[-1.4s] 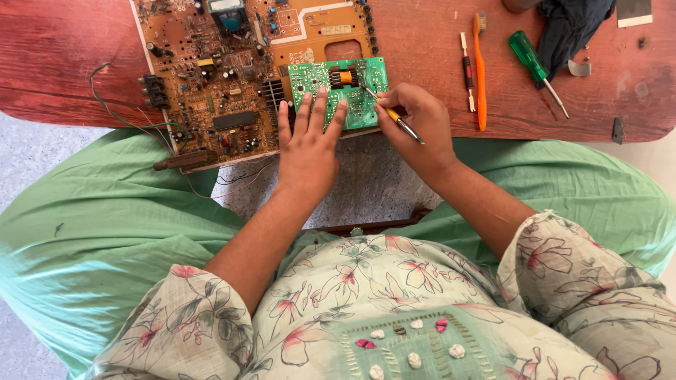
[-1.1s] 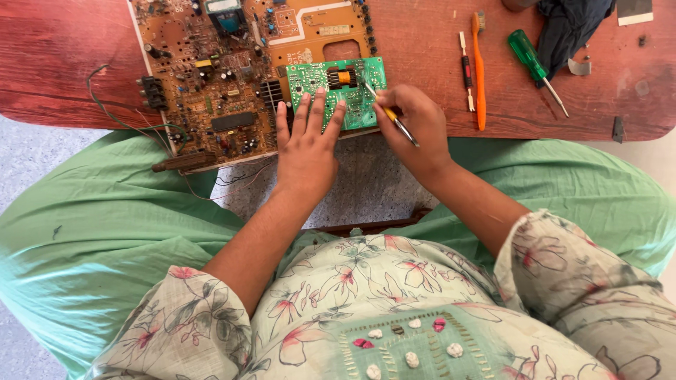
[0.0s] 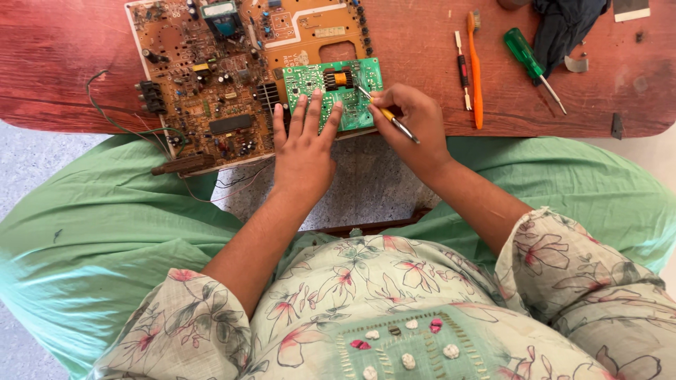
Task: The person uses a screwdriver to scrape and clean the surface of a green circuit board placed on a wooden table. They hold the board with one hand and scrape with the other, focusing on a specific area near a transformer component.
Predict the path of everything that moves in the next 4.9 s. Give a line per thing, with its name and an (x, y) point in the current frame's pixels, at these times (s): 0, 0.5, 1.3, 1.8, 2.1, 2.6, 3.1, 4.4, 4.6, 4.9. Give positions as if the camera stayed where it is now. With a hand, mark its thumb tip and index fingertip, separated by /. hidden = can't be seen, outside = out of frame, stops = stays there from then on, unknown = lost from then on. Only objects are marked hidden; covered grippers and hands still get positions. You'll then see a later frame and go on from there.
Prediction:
right hand: (372, 109)/(379, 108) (374, 115)/(381, 114) (375, 103)/(384, 100) (376, 98)/(385, 95) (378, 109)/(387, 106) (378, 114)/(387, 113) (376, 115)/(384, 113) (371, 104)/(380, 101) stops

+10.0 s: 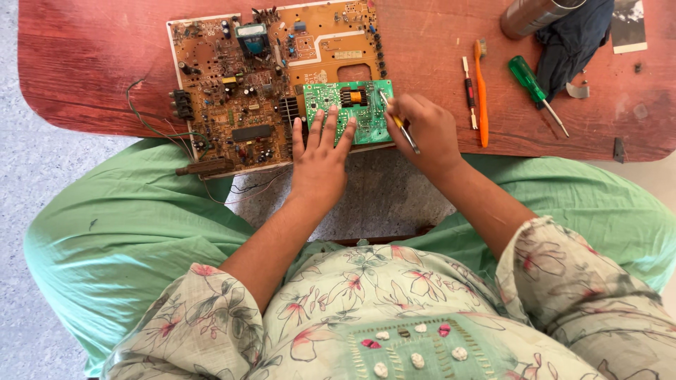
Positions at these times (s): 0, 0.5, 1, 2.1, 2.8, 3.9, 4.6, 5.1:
thin yellow and black brush tool: (399, 123) (399, 123) (422, 135) (403, 128) (401, 125) stops
left hand: (332, 163)/(351, 119) (335, 167)/(351, 119) (334, 168)/(351, 120) (335, 166)/(352, 120) (334, 169)/(351, 122) (333, 173)/(349, 126) stops
right hand: (388, 116)/(396, 112) (385, 114)/(392, 111) (404, 134)/(409, 130) (390, 123)/(397, 119) (391, 117)/(400, 114) (387, 114)/(395, 111) (388, 118)/(396, 114) (386, 114)/(391, 110)

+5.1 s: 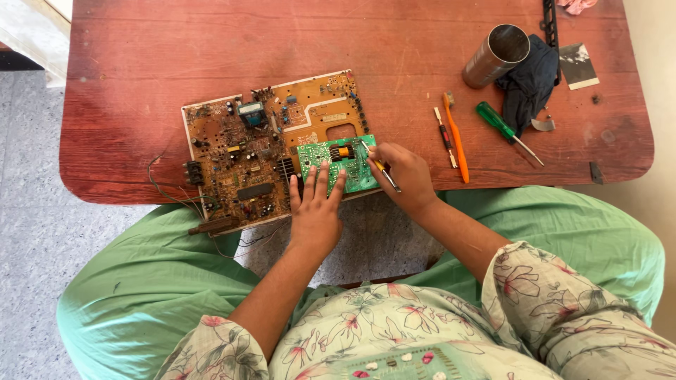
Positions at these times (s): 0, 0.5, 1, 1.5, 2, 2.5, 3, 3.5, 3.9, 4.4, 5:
thin yellow and black brush tool: (381, 168) (379, 167) (381, 168) (393, 160) (387, 163) (392, 157) (386, 164) (404, 149) (445, 121) (457, 164) (450, 180)
left hand: (328, 217)/(342, 172) (328, 214)/(342, 172) (329, 218)/(343, 172) (329, 215)/(342, 171) (328, 216)/(341, 170) (329, 213)/(344, 171) (329, 215)/(343, 170) (330, 215)/(343, 170) (320, 174)/(314, 171) (384, 192)/(388, 176) (353, 191)/(329, 197)
right hand: (370, 161)/(375, 157) (368, 162)/(375, 159) (371, 164)/(377, 159) (382, 155)/(387, 152) (376, 158)/(383, 156) (379, 155)/(385, 154) (375, 157)/(381, 156) (389, 146)/(393, 145) (425, 126)/(430, 121) (439, 173)/(439, 164) (430, 183)/(433, 179)

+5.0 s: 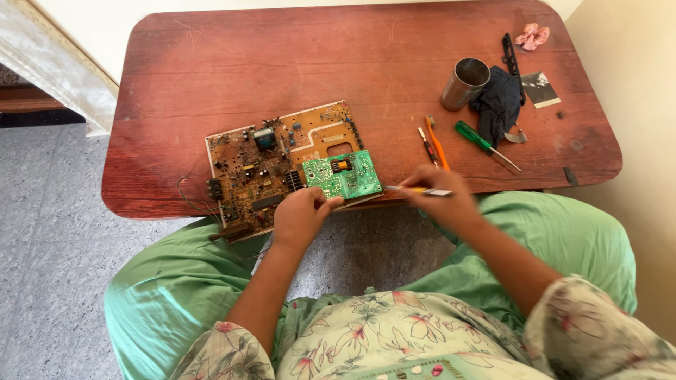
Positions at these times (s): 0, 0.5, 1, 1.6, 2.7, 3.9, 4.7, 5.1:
thin yellow and black brush tool: (418, 190) (385, 204) (382, 199) (385, 202) (382, 192) stops
left hand: (338, 204)/(318, 211) (333, 222)/(330, 183) (325, 218)/(336, 186) (326, 218)/(335, 184) (329, 218)/(347, 184) stops
right hand: (401, 193)/(404, 191) (375, 202)/(378, 196) (372, 198)/(376, 193) (374, 199)/(379, 194) (371, 189)/(375, 183) (362, 188)/(364, 183) (364, 189)/(365, 183) (368, 185)/(371, 181)

